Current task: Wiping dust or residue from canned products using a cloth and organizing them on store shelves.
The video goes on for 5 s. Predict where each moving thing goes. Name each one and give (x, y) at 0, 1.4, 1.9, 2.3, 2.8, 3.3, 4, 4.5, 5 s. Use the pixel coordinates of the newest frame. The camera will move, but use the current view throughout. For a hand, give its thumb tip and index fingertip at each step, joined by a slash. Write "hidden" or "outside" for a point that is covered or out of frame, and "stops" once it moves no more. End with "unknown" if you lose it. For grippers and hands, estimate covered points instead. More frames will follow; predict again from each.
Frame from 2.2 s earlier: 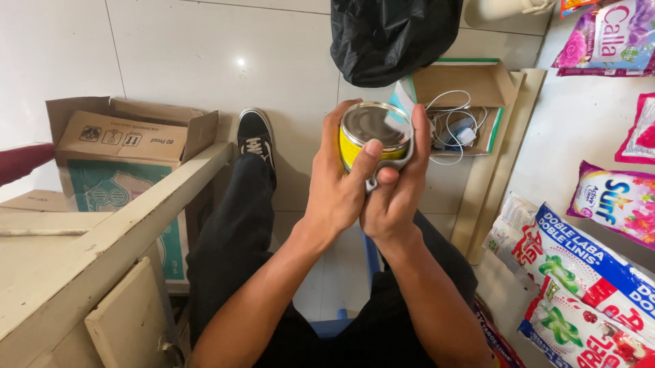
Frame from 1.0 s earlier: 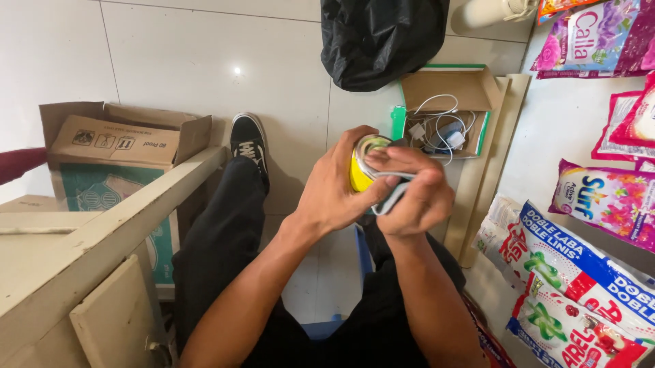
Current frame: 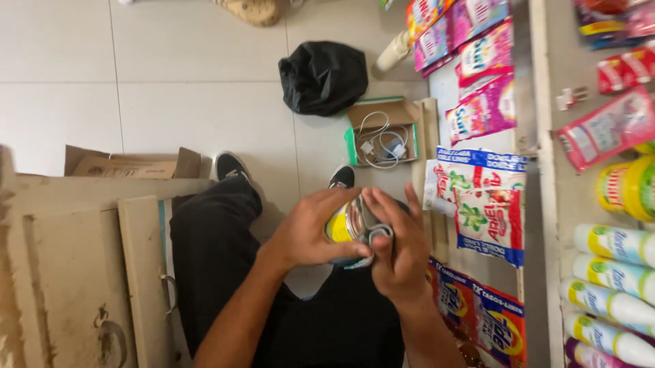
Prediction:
yellow and blue labeled tin can: (348, 224) (318, 306) outside outside outside outside hidden outside outside
gray and teal cloth: (368, 233) (334, 304) outside outside outside outside hidden hidden outside
left hand: (366, 256)/(360, 192) (337, 334)/(326, 254) outside/(162, 342) outside outside outside unknown
right hand: (377, 240)/(371, 193) (345, 333)/(338, 309) outside/(230, 349) outside outside outside unknown

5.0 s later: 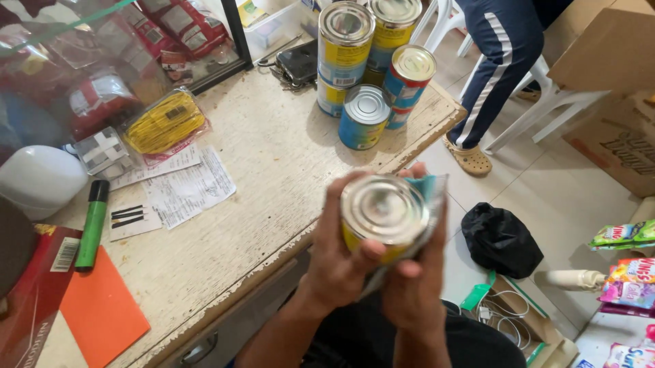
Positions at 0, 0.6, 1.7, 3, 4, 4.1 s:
yellow and blue labeled tin can: (384, 217) (496, 286) (493, 308) outside outside outside
gray and teal cloth: (428, 210) (541, 282) (524, 325) outside outside outside
left hand: (384, 244)/(370, 173) (493, 311)/(493, 238) (506, 326)/(512, 274) outside outside/(468, 341) outside/(469, 347)
right hand: (411, 269)/(432, 181) (573, 316)/(531, 251) outside/(523, 318) outside outside outside

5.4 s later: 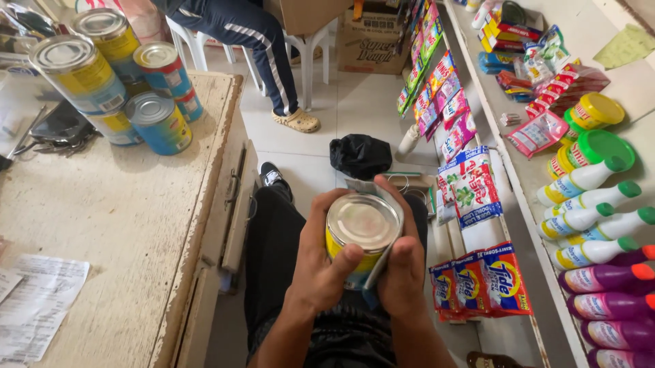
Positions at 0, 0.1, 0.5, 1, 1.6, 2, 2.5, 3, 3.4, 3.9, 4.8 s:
yellow and blue labeled tin can: (362, 231) (361, 223) (368, 222) (371, 225) (373, 224) (371, 215) (371, 213) (367, 211) (366, 227) (375, 221) (382, 200)
gray and teal cloth: (383, 256) (375, 252) (395, 218) (385, 253) (390, 248) (381, 243) (395, 221) (395, 209) (401, 228) (405, 215) (415, 197)
left hand: (360, 245)/(353, 193) (357, 236)/(350, 189) (370, 229)/(361, 185) (371, 238)/(364, 186) (375, 237)/(366, 187) (374, 230)/(362, 182) (373, 229)/(365, 178) (369, 222)/(361, 177) (362, 229)/(365, 180) (379, 232)/(368, 180) (372, 210)/(366, 175)
right hand: (408, 243)/(383, 183) (387, 249)/(390, 190) (415, 227)/(387, 177) (412, 240)/(382, 188) (425, 231)/(379, 188) (407, 236)/(396, 192) (412, 227)/(382, 181) (404, 219)/(382, 180) (421, 209)/(375, 193) (429, 205)/(378, 181) (434, 226)/(418, 170)

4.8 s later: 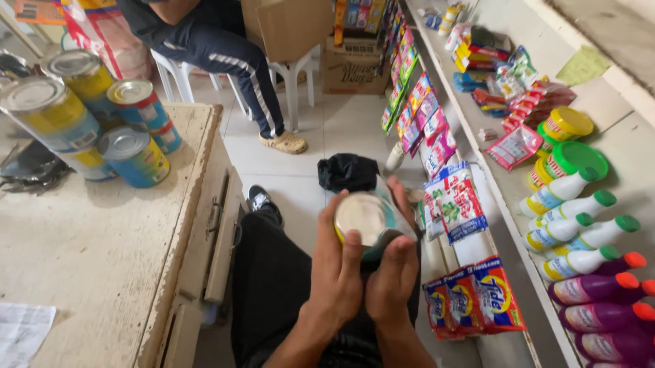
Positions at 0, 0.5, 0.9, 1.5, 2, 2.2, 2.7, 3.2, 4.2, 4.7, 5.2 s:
yellow and blue labeled tin can: (361, 221) (345, 245) (340, 240) (353, 251) (358, 263) (343, 249) (353, 263) (368, 270) (376, 268) (384, 267) (358, 256)
gray and teal cloth: (392, 217) (375, 248) (360, 267) (383, 249) (387, 256) (351, 298) (383, 261) (399, 269) (411, 262) (418, 276) (375, 245)
left hand: (351, 232)/(345, 197) (327, 246)/(342, 206) (317, 246)/(330, 203) (332, 258)/(346, 213) (343, 264)/(350, 226) (326, 249)/(334, 216) (331, 263)/(345, 226) (332, 257)/(355, 239) (354, 286)/(370, 229) (389, 315)/(374, 228) (371, 287)/(361, 221)
right hand: (411, 245)/(395, 190) (407, 246)/(391, 204) (360, 278)/(368, 254) (397, 276)/(381, 221) (406, 274)/(392, 222) (369, 276)/(370, 226) (391, 301)/(385, 231) (404, 293)/(392, 233) (437, 282)/(411, 233) (450, 272)/(408, 227) (384, 252)/(372, 229)

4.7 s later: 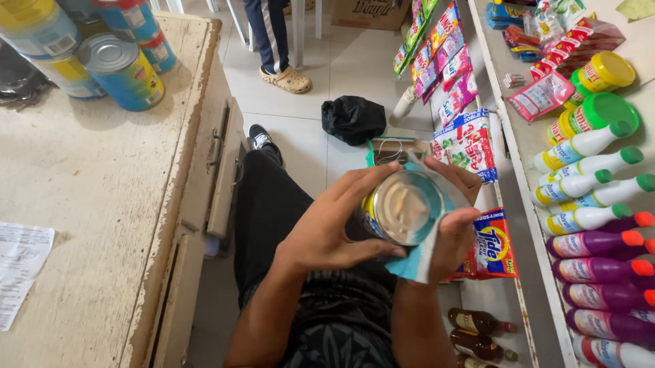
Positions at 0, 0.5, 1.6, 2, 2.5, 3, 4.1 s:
yellow and blue labeled tin can: (399, 209) (371, 197) (356, 197) (360, 195) (347, 171) (378, 194) (406, 238)
gray and teal cloth: (435, 220) (392, 185) (378, 193) (378, 194) (386, 179) (411, 175) (439, 209)
left hand: (399, 256)/(393, 167) (381, 228)/(379, 159) (378, 238)/(358, 158) (380, 237)/(356, 156) (369, 202)/(322, 134) (375, 232)/(369, 153) (389, 264)/(401, 190)
right hand: (473, 217)/(429, 168) (402, 193)/(390, 169) (394, 213)/(379, 178) (382, 224)/(381, 199) (369, 224)/(388, 181) (414, 226)/(410, 182) (445, 263)/(458, 224)

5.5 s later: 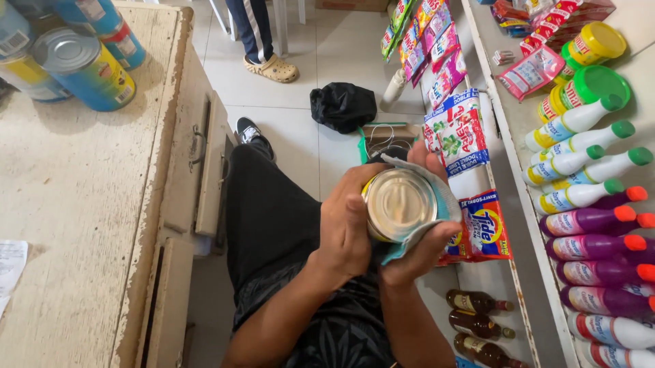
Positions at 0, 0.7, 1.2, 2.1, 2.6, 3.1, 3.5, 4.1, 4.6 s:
yellow and blue labeled tin can: (398, 205) (375, 201) (377, 220) (381, 223) (365, 208) (366, 234) (364, 218) (367, 217) (368, 212)
gray and teal cloth: (435, 204) (405, 211) (403, 204) (403, 221) (389, 215) (391, 237) (383, 235) (382, 239) (376, 242)
left hand: (346, 193)/(394, 168) (332, 166)/(371, 167) (359, 175)/(386, 195) (365, 190)/(395, 179) (313, 179)/(370, 168) (349, 198)/(385, 201) (315, 192)/(365, 183) (335, 194)/(380, 187) (336, 178)/(380, 186)
right hand: (457, 225)/(437, 161) (438, 234)/(416, 148) (462, 209)/(421, 134) (456, 238)/(443, 143) (435, 241)/(433, 147) (443, 281)/(447, 161) (441, 283)/(454, 164) (452, 256)/(408, 170) (445, 226)/(410, 208)

